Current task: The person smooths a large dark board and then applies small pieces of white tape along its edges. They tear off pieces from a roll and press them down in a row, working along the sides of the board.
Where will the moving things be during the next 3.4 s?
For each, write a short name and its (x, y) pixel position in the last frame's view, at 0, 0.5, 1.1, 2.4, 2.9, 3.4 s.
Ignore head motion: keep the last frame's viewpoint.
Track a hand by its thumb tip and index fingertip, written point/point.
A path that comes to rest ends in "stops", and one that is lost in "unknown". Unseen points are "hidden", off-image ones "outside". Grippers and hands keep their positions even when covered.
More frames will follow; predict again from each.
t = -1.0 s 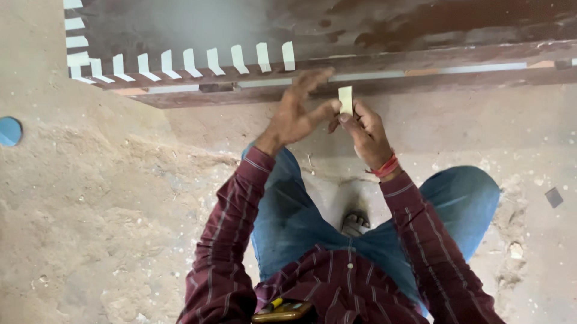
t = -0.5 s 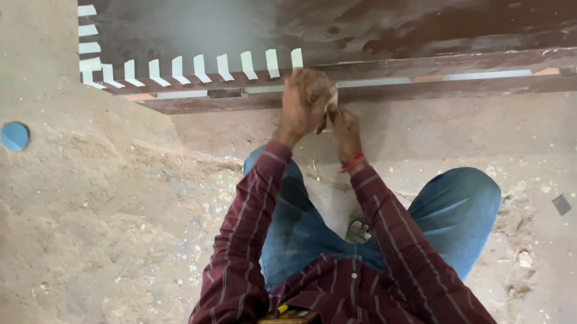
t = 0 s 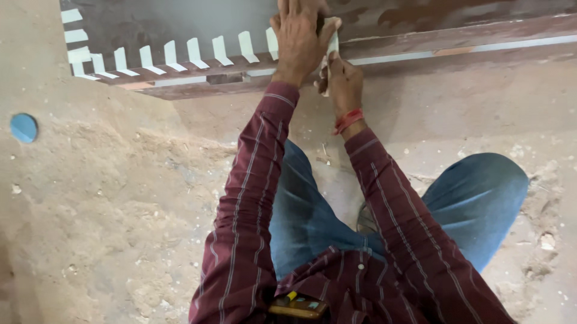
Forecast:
roll of white masking tape: (325, 79) (325, 84) (306, 112) (344, 89) (345, 94) (349, 111)
piece of white tape: hidden hidden hidden (354, 39) (352, 50) (358, 34)
left hand: (337, 18)/(318, 8) (340, 52)/(333, 19) (330, 57)/(329, 5) (356, 5)/outside (358, 59)/(349, 38) (359, 45)/(355, 13)
right hand: (334, 52)/(322, 71) (329, 55)/(324, 73) (309, 100)/(303, 103) (353, 63)/(342, 86) (348, 67)/(345, 81) (348, 112)/(341, 115)

